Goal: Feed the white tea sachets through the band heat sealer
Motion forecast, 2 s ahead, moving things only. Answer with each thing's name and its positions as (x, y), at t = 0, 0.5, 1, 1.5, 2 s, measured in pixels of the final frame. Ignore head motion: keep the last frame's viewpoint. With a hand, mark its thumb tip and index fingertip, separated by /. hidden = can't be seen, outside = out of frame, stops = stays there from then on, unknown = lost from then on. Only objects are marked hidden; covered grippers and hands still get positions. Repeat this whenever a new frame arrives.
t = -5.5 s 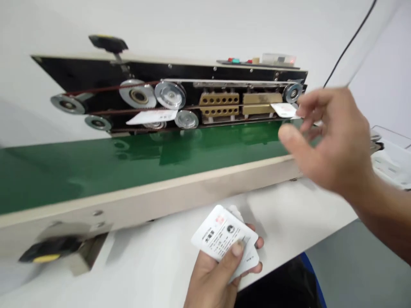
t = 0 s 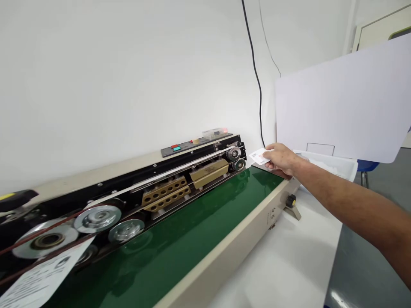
white tea sachet: (260, 157) (246, 162) (222, 194) stops
right hand: (261, 152)/(261, 152) (244, 159)/(244, 162) (228, 273)/(224, 243) outside outside

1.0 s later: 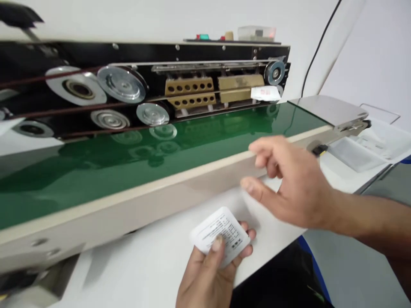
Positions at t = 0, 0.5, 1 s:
white tea sachet: (220, 236) (228, 220) (225, 239)
left hand: (223, 228)/(230, 222) (219, 231)/(230, 223) (212, 234)/(233, 219)
right hand: (247, 175)/(249, 151) (240, 228)/(244, 227) (234, 244)/(234, 244)

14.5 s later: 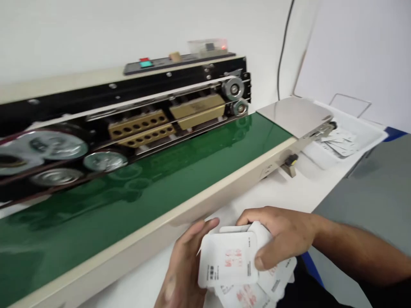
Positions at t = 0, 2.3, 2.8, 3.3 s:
bunch of white tea sachets: (254, 274) hidden hidden (174, 278)
white tea sachet: (228, 258) (271, 96) (253, 104) (224, 113)
right hand: (261, 279)/(240, 239) (268, 98)/(272, 81) (251, 102)/(250, 93) unknown

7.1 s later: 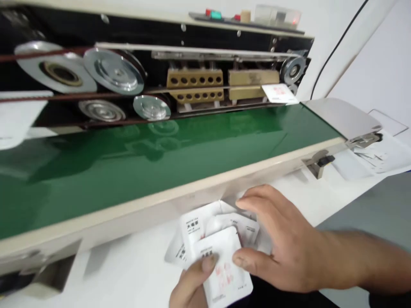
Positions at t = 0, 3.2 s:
right hand: (237, 251)/(237, 204) (313, 90)/(312, 91)

